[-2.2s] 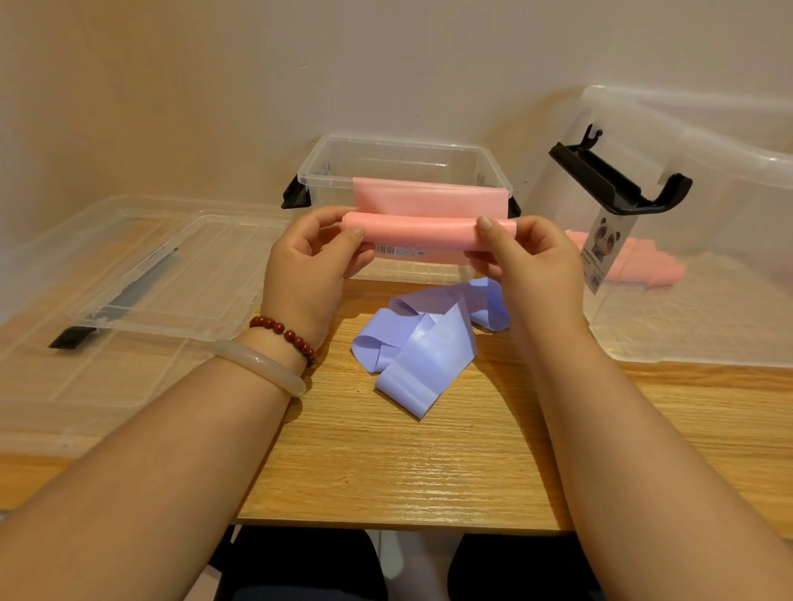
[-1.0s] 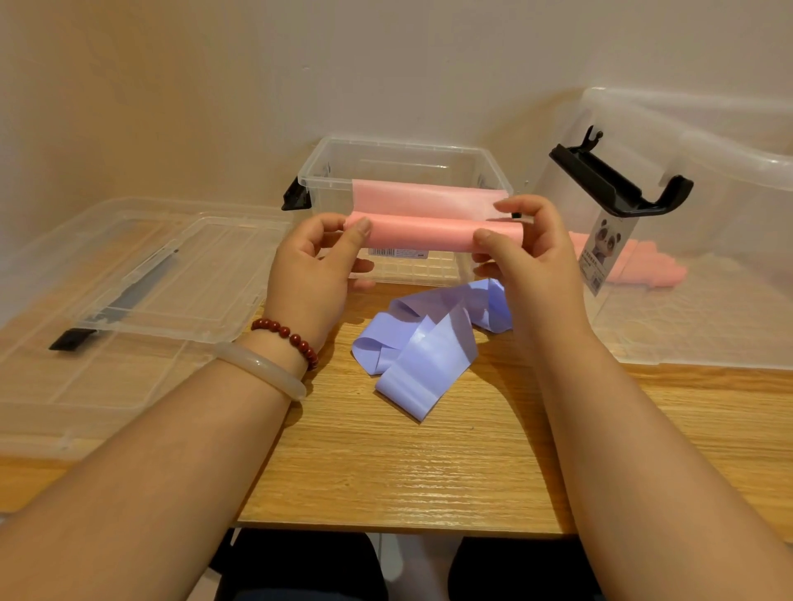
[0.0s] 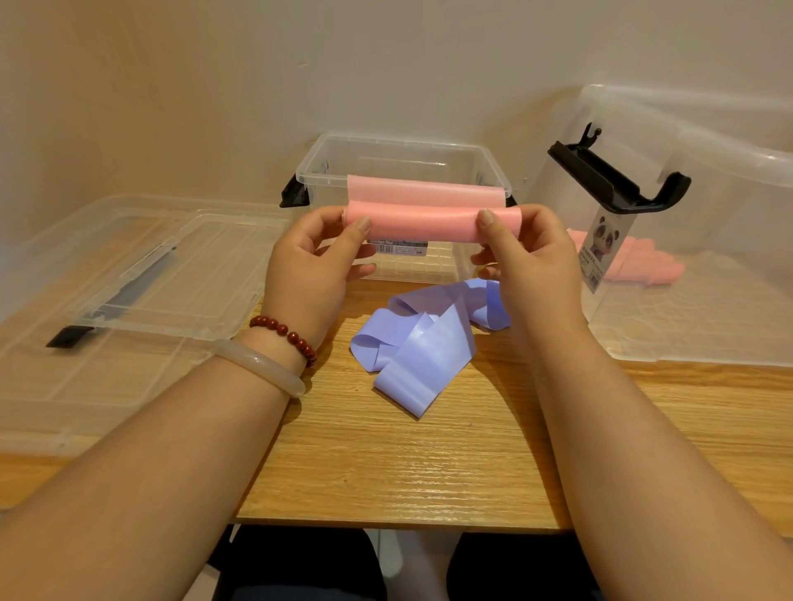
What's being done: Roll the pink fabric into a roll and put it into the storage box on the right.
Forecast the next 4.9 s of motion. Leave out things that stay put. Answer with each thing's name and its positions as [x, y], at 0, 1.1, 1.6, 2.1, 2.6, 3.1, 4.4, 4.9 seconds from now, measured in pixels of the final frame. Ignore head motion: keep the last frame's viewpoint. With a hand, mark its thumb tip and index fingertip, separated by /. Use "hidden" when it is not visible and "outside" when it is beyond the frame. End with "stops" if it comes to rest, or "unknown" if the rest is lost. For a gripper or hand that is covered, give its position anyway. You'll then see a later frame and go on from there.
pink fabric band: [429, 216] [424, 217] [433, 243] [425, 238] [425, 241] [418, 247] [425, 226] [421, 230]
left hand: [360, 219]/[362, 211] [344, 204]/[345, 200] [371, 217]/[355, 176] [358, 209]/[346, 180] [362, 208]/[362, 210] [358, 212]/[358, 207] [363, 215]/[360, 194] [376, 227]/[376, 199]
right hand: [484, 211]/[496, 214] [475, 212]/[490, 201] [494, 196]/[497, 209] [479, 208]/[494, 202] [490, 204]/[495, 209] [471, 217]/[480, 205] [472, 228]/[473, 210] [447, 227]/[463, 193]

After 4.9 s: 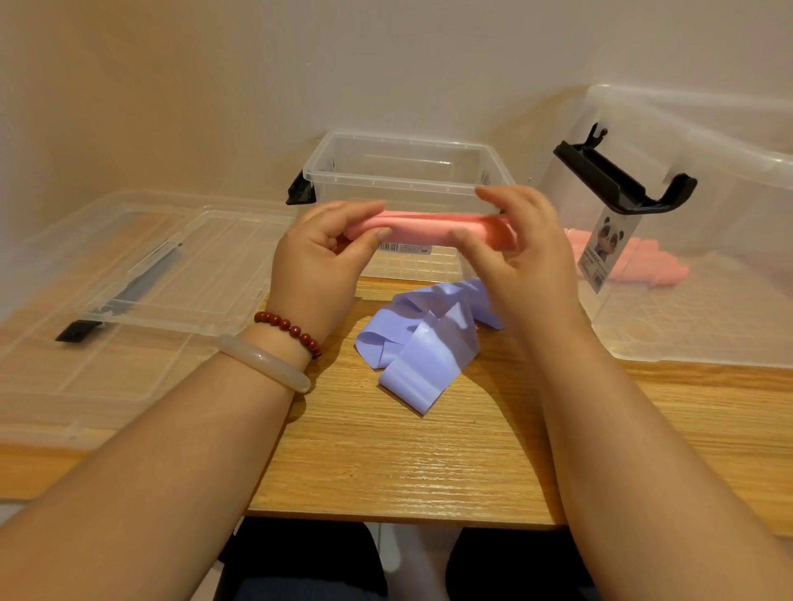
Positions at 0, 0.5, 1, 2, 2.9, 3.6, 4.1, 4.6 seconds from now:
pink fabric band: [428, 229] [422, 238] [488, 275] outside outside [719, 149] [672, 205] [653, 216]
left hand: [382, 226]/[383, 198] [402, 232]/[405, 203] [461, 259]/[472, 235] [506, 60]/[499, 85] [723, 41]/[694, 33] [692, 80]/[659, 73] [679, 84]/[656, 82] [683, 88]/[650, 77]
right hand: [453, 226]/[469, 192] [443, 248]/[432, 220] [494, 282]/[480, 257] [533, 111]/[514, 91] [761, 91]/[745, 80] [693, 191]/[664, 200] [656, 246]/[628, 248] [641, 251]/[616, 258]

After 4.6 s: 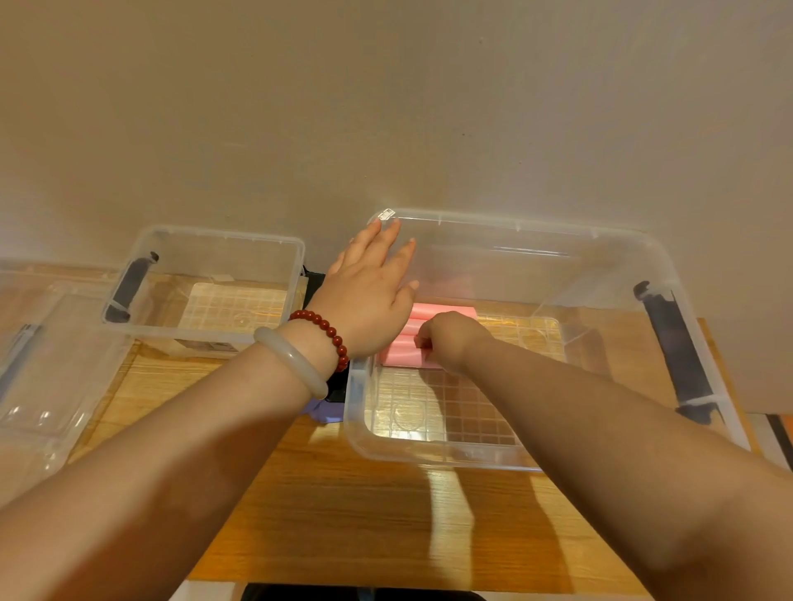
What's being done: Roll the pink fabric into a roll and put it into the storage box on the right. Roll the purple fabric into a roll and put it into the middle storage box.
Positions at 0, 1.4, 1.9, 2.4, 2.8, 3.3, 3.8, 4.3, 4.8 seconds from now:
pink fabric band: [404, 357] [444, 369] stops
left hand: [411, 275]/[411, 231] [410, 276]/[415, 234] [338, 243]/[344, 203] [200, 239]/[218, 203] [174, 258]/[195, 219] [197, 333]/[210, 296] [208, 372]/[219, 323] [206, 414]/[210, 360] [223, 439]/[233, 399]
right hand: [429, 350]/[418, 344] [418, 316]/[422, 310] [371, 234]/[371, 234] [231, 249]/[245, 243] [209, 274]/[229, 264] [231, 332]/[256, 330] [225, 367]/[262, 319] [230, 401]/[262, 355] [236, 420]/[254, 389]

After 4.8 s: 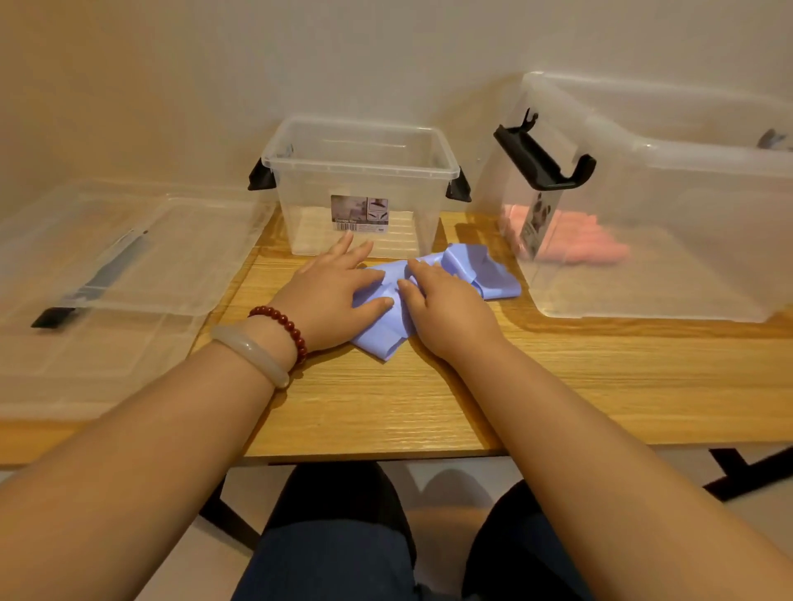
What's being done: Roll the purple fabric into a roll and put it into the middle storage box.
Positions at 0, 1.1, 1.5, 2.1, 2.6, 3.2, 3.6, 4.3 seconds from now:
purple fabric band: [477, 271] [476, 269] [477, 272] [411, 250] [400, 199] [402, 220] [396, 241] [395, 252]
purple fabric band: [383, 320] [381, 318] [381, 322] [357, 307] stops
left hand: [393, 297]/[388, 270] [380, 288]/[385, 253] [396, 273]/[391, 246] [383, 236]/[385, 210] [372, 157]/[384, 131] [375, 158]/[388, 147] [379, 175]/[389, 169] [377, 196]/[384, 188]
right hand: [403, 278]/[407, 262] [416, 274]/[405, 258] [418, 285]/[414, 259] [406, 218]/[407, 218] [385, 115]/[379, 111] [414, 149]/[406, 132] [418, 184]/[400, 168] [418, 189]/[418, 182]

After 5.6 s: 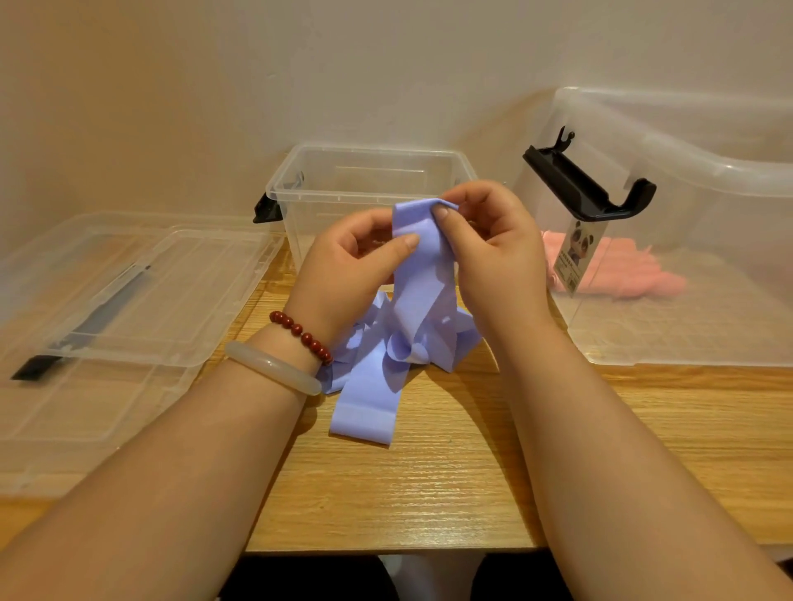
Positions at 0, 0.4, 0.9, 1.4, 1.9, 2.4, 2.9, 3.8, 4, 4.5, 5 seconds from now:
purple fabric band: [425, 280] [438, 208] [434, 150] [452, 172] [459, 232] [453, 226] [382, 251] [433, 252] [432, 253] [417, 262] [420, 256]
left hand: [411, 236]/[417, 215] [433, 204]/[430, 182] [403, 264]/[417, 244] [455, 236]/[407, 148] [451, 187]/[429, 129] [351, 148]/[376, 127] [350, 158]/[374, 156] [364, 166]/[368, 187] [354, 148]/[377, 163] [388, 163]/[403, 137] [381, 151]/[399, 141]
right hand: [440, 208]/[442, 205] [457, 109]/[465, 93] outside [471, 15]/[495, 32] [434, 70]/[465, 111] [465, 147]/[463, 154] [368, 213]/[413, 185] [427, 199]/[417, 211] [438, 155]/[402, 179] [419, 172]/[410, 143] [433, 153]/[435, 154]

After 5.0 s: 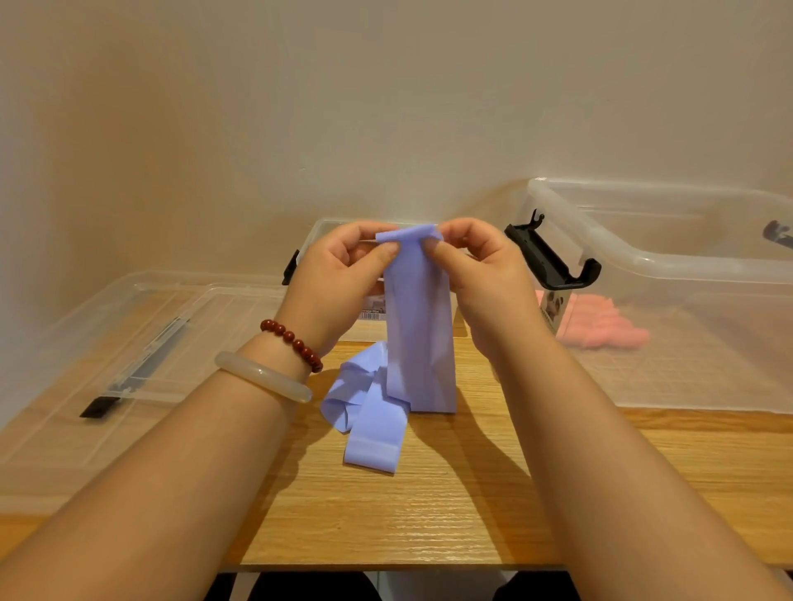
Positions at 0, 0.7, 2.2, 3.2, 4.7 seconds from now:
purple fabric band: [419, 318] [428, 240] [417, 307] [418, 330] [417, 339]
left hand: [389, 242]/[403, 236] [416, 150]/[426, 154] [395, 225]/[407, 214] [402, 255]/[408, 244] [400, 270]/[408, 258]
right hand: [428, 243]/[429, 245] [446, 149]/[443, 153] [430, 221]/[422, 212] [424, 256]/[416, 247] [428, 270]/[424, 264]

